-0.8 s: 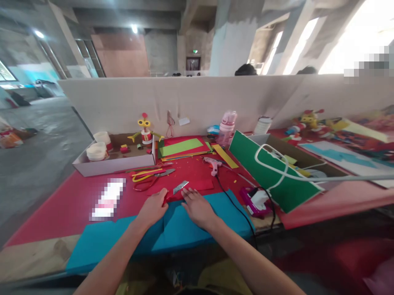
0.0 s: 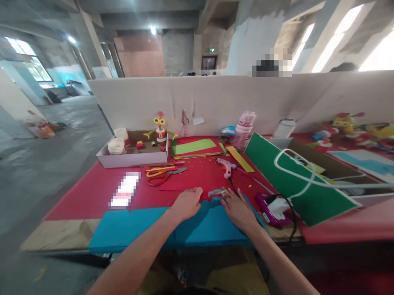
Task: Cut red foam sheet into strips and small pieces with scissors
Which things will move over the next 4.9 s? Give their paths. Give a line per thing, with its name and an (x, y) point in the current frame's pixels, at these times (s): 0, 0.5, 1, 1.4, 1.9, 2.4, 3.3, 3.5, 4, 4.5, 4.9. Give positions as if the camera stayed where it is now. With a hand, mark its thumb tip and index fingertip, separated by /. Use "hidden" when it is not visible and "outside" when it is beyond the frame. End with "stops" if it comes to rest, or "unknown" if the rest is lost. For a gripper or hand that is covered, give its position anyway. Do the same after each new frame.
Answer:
red utility knife: (209, 194) (167, 191) (155, 184) (154, 190) (156, 188) (157, 193) (156, 194) (158, 194) (157, 195) (160, 195) (159, 191)
left hand: (197, 202)/(201, 196) (158, 203)/(162, 193) (148, 195)/(149, 186) (147, 195)/(149, 188) (148, 194)/(150, 185) (153, 198)/(156, 187) (151, 196)/(157, 188) (152, 196)/(158, 188) (152, 196)/(158, 189) (155, 198)/(161, 190) (152, 192)/(159, 186)
right hand: (220, 199)/(219, 192) (216, 194)/(215, 187) (180, 185)/(181, 176) (178, 188)/(179, 179) (177, 188)/(179, 178) (177, 188)/(175, 179) (177, 189)/(171, 185) (174, 192)/(170, 184) unknown

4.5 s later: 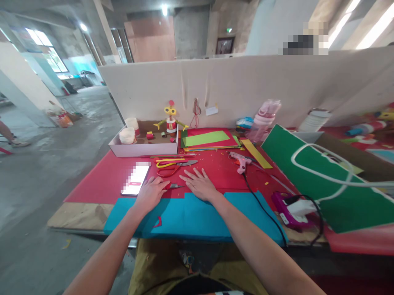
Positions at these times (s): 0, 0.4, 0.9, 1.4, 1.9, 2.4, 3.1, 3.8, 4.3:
red utility knife: (169, 186) (168, 182) (170, 181) (174, 182) (176, 183) (182, 183) (178, 183) (182, 184) (188, 184)
left hand: (164, 189)/(170, 181) (162, 183)/(169, 178) (165, 182)/(172, 177) (167, 183)/(173, 178) (170, 184)/(177, 178) (174, 184)/(181, 179) (170, 184)/(177, 179) (175, 185)/(181, 180) (179, 186)/(187, 181)

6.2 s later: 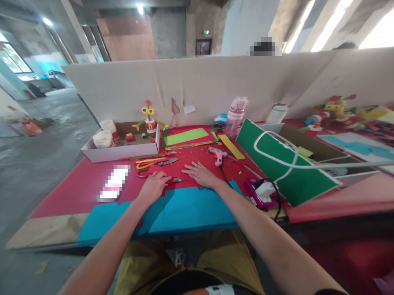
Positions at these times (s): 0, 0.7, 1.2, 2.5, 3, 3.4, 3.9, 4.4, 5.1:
red utility knife: (172, 180) (176, 180) (179, 180) (178, 178) (182, 178) (184, 179) (190, 179) (191, 186) (177, 150)
red foam sheet: (182, 176) (182, 176) (182, 176) (190, 178) (192, 180) (194, 182) (195, 184) (195, 181) (176, 170)
left hand: (167, 182)/(172, 177) (168, 181)/(174, 176) (173, 181)/(179, 177) (170, 180)/(176, 175) (175, 181)/(181, 175) (178, 182)/(184, 177) (182, 182)/(187, 177) (183, 186)/(188, 181) (170, 153)/(175, 151)
right hand: (189, 175)/(182, 171) (191, 171)/(184, 166) (202, 175)/(192, 172) (200, 170)/(195, 167) (205, 178)/(201, 175) (205, 178)/(201, 175) (206, 178)/(201, 175) (207, 178)/(202, 175) (180, 166)/(178, 168)

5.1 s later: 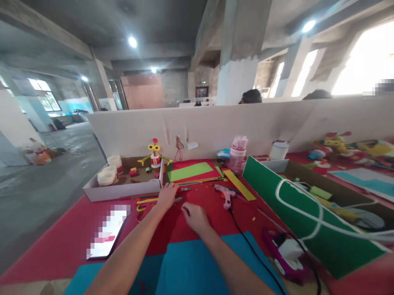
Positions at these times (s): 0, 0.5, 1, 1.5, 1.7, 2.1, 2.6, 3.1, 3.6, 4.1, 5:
red foam sheet: (185, 216) (185, 216) (185, 216) (185, 216) (185, 216) (185, 216) (186, 210) (196, 181) (198, 194) stops
long red foam strip: (169, 208) (174, 209) (178, 212) (172, 206) (173, 200) (170, 191) (166, 188) (173, 186) (180, 208) (189, 210) (185, 218)
left hand: (174, 192)/(179, 189) (167, 224)/(177, 211) (170, 218)/(178, 209) (159, 200)/(162, 200) (154, 196)/(156, 195) (149, 193)/(151, 190) (147, 192)/(148, 190) (151, 191)/(152, 190) (173, 203)/(174, 204) (175, 220)/(180, 222) (177, 224)/(178, 228)
right hand: (184, 209)/(182, 211) (186, 207)/(184, 210) (177, 225)/(178, 207) (181, 207)/(182, 209) (181, 216)/(184, 205) (183, 221)/(190, 208) (195, 214)/(193, 202) (197, 185)/(201, 177) (184, 219)/(181, 200) (198, 216)/(193, 209) (190, 223)/(188, 223)

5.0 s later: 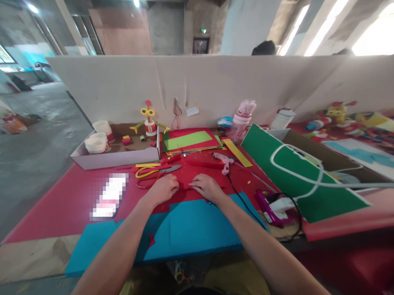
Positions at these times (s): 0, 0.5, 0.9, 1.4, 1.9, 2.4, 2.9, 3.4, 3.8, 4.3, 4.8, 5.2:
long red foam strip: (185, 184) (186, 179) (187, 180) (185, 181) (185, 181) (185, 181) (184, 181) (185, 181) (185, 181) (187, 180) (194, 180) (194, 180)
left hand: (177, 188)/(179, 192) (172, 186)/(172, 189) (164, 188)/(164, 189) (176, 187)/(177, 189) (176, 184)/(174, 187) (176, 183)/(175, 186) (176, 184)/(175, 186) (176, 183)/(175, 185) (176, 184)/(175, 185) (181, 186)/(186, 187) stops
right hand: (190, 187)/(188, 187) (199, 183)/(199, 185) (206, 181)/(208, 182) (190, 186)/(192, 186) (190, 184)/(194, 184) (191, 182)/(194, 182) (191, 183)/(193, 182) (191, 182)/(193, 182) (190, 182)/(193, 182) (192, 183)/(194, 181) (207, 179)/(208, 180) (208, 179)/(210, 179)

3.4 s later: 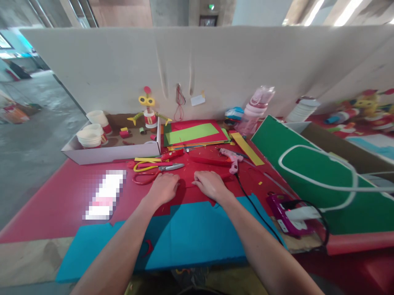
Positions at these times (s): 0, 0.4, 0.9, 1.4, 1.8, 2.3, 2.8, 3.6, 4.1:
long red foam strip: (187, 179) (187, 180) (190, 179) (197, 179) (197, 179) (198, 179) (200, 179) (198, 184) (196, 175)
left hand: (177, 182)/(177, 184) (177, 183)/(177, 184) (183, 186)/(188, 186) (183, 188)/(188, 186) (184, 189)/(189, 188) (182, 191)/(191, 187) (184, 191)/(191, 186) (183, 191)/(193, 187) (182, 184)/(183, 187)
right hand: (193, 182)/(196, 181) (193, 181)/(197, 181) (195, 182)/(197, 180) (212, 179)/(213, 179) (213, 178)/(215, 178) (213, 179)/(215, 179) (225, 177)/(223, 173) (204, 205)/(201, 183) (223, 174)/(216, 166)

